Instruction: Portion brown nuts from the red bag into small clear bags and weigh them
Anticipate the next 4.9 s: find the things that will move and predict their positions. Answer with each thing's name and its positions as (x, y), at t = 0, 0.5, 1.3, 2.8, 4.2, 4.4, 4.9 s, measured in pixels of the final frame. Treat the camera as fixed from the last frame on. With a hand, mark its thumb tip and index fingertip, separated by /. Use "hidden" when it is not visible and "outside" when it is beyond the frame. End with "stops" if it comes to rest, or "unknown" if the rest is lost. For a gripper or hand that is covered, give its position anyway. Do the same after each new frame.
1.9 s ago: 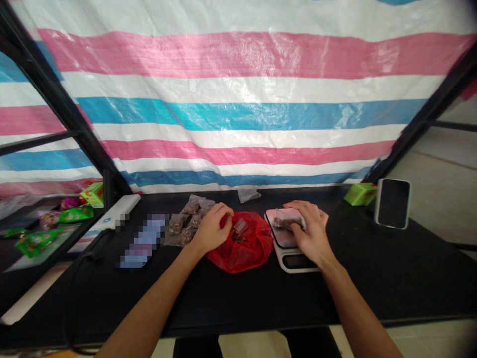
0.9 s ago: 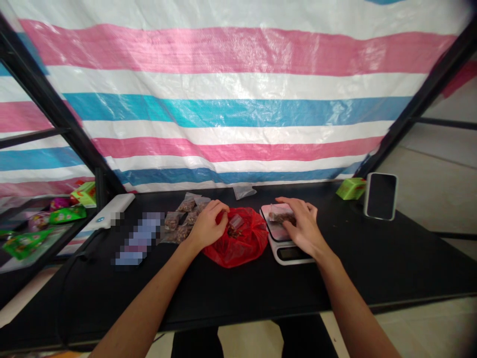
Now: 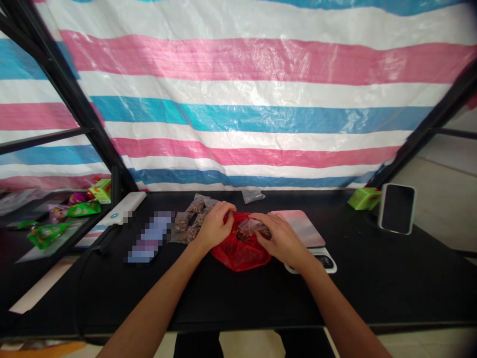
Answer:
small clear bag of nuts: (258, 228) (295, 217) (294, 226) (263, 231) (229, 207) (232, 209) (238, 245)
left hand: (231, 213)/(237, 214) (230, 212)/(236, 210) (230, 214)/(236, 209) (231, 213)/(236, 210) (231, 209)/(232, 195) (234, 211)/(235, 200) (250, 236)/(253, 244)
right hand: (259, 232)/(248, 217) (288, 221)/(280, 208) (307, 220)/(293, 210) (265, 235)/(254, 214) (259, 227)/(240, 220) (259, 229)/(239, 220) (256, 223)/(251, 222)

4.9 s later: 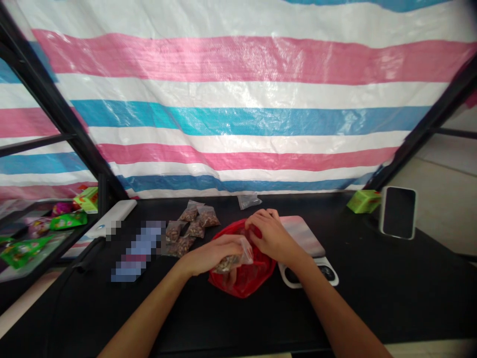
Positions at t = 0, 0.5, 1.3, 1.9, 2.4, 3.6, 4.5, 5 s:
small clear bag of nuts: (231, 259) (232, 241) (225, 239) (224, 237) (223, 239) (219, 231) (218, 228) (222, 229)
red plastic bag: (241, 264) (243, 251) (247, 253) (247, 253) (244, 255) (240, 250) (239, 247) (241, 245)
small clear scoop cup: (247, 234) (250, 237) (256, 242) (248, 242) (246, 241) stops
left hand: (245, 249)/(248, 256) (237, 237)/(238, 249) (231, 231)/(234, 243) (231, 227)/(232, 245) (231, 227)/(231, 243) (225, 221)/(225, 230) (222, 221)/(223, 228) unknown
right hand: (251, 231)/(246, 231) (252, 240)/(240, 239) (260, 247)/(250, 244) (252, 247)/(245, 238) (252, 244)/(245, 237) (252, 242)/(246, 236) (248, 241)/(241, 231) (246, 243)/(243, 234)

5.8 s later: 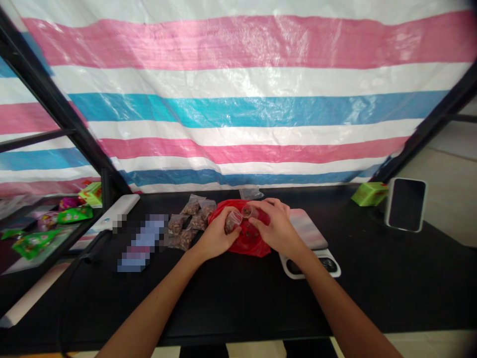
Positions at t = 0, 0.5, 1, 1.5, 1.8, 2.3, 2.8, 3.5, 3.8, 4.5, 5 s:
small clear bag of nuts: (232, 222) (232, 225) (224, 215) (238, 223) (278, 211) (305, 231) (304, 233) (304, 233) (294, 224) (253, 221) (254, 224)
small clear scoop cup: (249, 212) (242, 220) (251, 220) (254, 222) stops
left hand: (240, 226)/(242, 211) (246, 227)/(246, 215) (235, 214)/(236, 211) (247, 235)/(245, 211) (228, 216)/(233, 206) (239, 223)/(243, 217) (225, 212)/(229, 213) (213, 206)/(217, 205) (213, 206)/(216, 205) (214, 206)/(218, 206) (215, 207)/(219, 208)
right hand: (253, 217)/(246, 205) (248, 220)/(234, 212) (256, 224)/(243, 210) (249, 219)/(249, 218) (278, 200)/(280, 196) (290, 220)/(284, 220) (295, 201)/(290, 199) (304, 196)/(297, 197) (285, 223)/(292, 210) (253, 223)/(242, 206) (259, 227)/(242, 207)

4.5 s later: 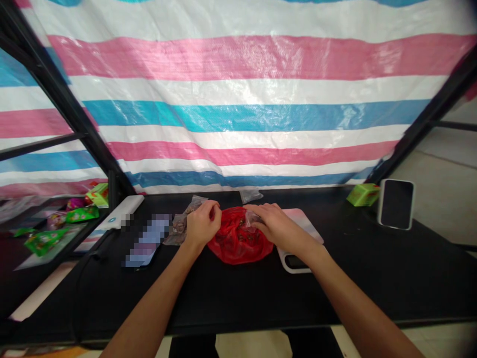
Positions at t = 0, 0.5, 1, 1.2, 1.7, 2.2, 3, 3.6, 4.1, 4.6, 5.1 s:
small clear bag of nuts: (253, 221) (254, 224) (293, 223) (300, 228) (300, 228) (299, 224) (263, 203) (232, 208) stops
left hand: (216, 208)/(220, 208) (217, 209)/(221, 209) (218, 210)/(222, 211) (226, 215)/(230, 219) (223, 212)/(227, 217) (222, 211)/(226, 217) (239, 223)/(239, 209) (234, 218)/(235, 208) (233, 209)/(234, 207) stops
right hand: (253, 223)/(243, 208) (259, 227)/(243, 209) (293, 224)/(277, 204) (305, 220)/(289, 197) (316, 215)/(301, 204) (308, 227)/(291, 201) (259, 202)/(262, 186) (245, 204)/(243, 203) (240, 207)/(239, 196) stops

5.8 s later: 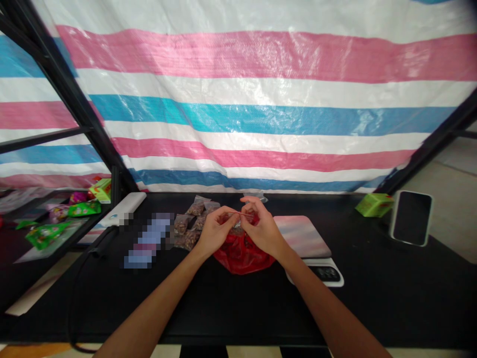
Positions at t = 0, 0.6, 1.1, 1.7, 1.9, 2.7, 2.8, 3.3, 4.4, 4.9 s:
small clear bag of nuts: (238, 224) (198, 209) hidden hidden hidden hidden hidden hidden hidden hidden
red plastic bag: (244, 250) (244, 250) (244, 250) (244, 250) (244, 250) (244, 242) (245, 240) (244, 240) (248, 239) (249, 237)
small clear scoop cup: (258, 230) (258, 230) (258, 230) hidden hidden (255, 224) (256, 223) (253, 218) (247, 221) (250, 223)
small clear zip bag: (256, 197) (256, 197) (253, 199) (229, 208) (224, 208) (226, 216) (224, 215) (227, 218) (222, 213) (224, 213)
left hand: (240, 215)/(239, 217) (195, 197)/(197, 199) (210, 204)/(214, 203) (233, 210)/(233, 201) (226, 205)/(229, 203) (231, 228)/(231, 222) (230, 225)/(230, 218) (237, 226)/(236, 217) (238, 222)/(238, 212) (236, 219)/(237, 214)
right hand: (242, 217)/(242, 201) (264, 199)/(260, 192) (264, 201)/(258, 201) (245, 218)/(236, 217) (254, 223)/(242, 221) (257, 229)/(250, 222) (260, 227)/(253, 221) (260, 225)/(250, 218) (248, 228)/(244, 218) (253, 229)/(247, 223)

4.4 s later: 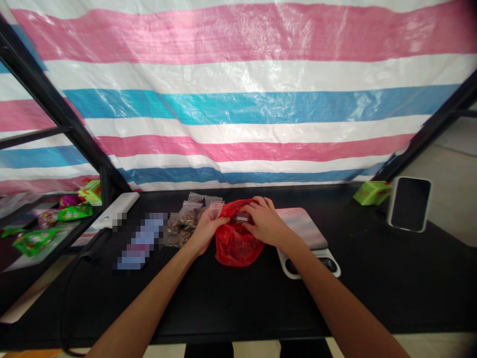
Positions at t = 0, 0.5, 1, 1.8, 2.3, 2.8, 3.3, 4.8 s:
red plastic bag: (239, 237) (240, 235) (241, 234) (243, 242) (243, 242) (243, 242) (243, 242) (241, 211)
small clear scoop cup: (242, 217) (244, 218) (245, 220) (239, 213) (231, 219) (230, 213) (250, 212) (252, 217)
small clear zip bag: (215, 210) (217, 210) (213, 210) (226, 218) (225, 223) (223, 219) (217, 216) (223, 209)
left hand: (232, 219)/(231, 208) (230, 216)/(231, 210) (229, 213)/(229, 210) (228, 221)/(229, 210) (233, 222)/(232, 215) (235, 219)/(232, 215) (224, 210)/(219, 217) (228, 213)/(226, 206)
right hand: (244, 223)/(239, 213) (248, 224)/(242, 218) (250, 226)/(242, 220) (242, 219)/(234, 209) (233, 224)/(223, 215) (240, 216)/(223, 204) (253, 214)/(245, 208) (257, 218)/(248, 214)

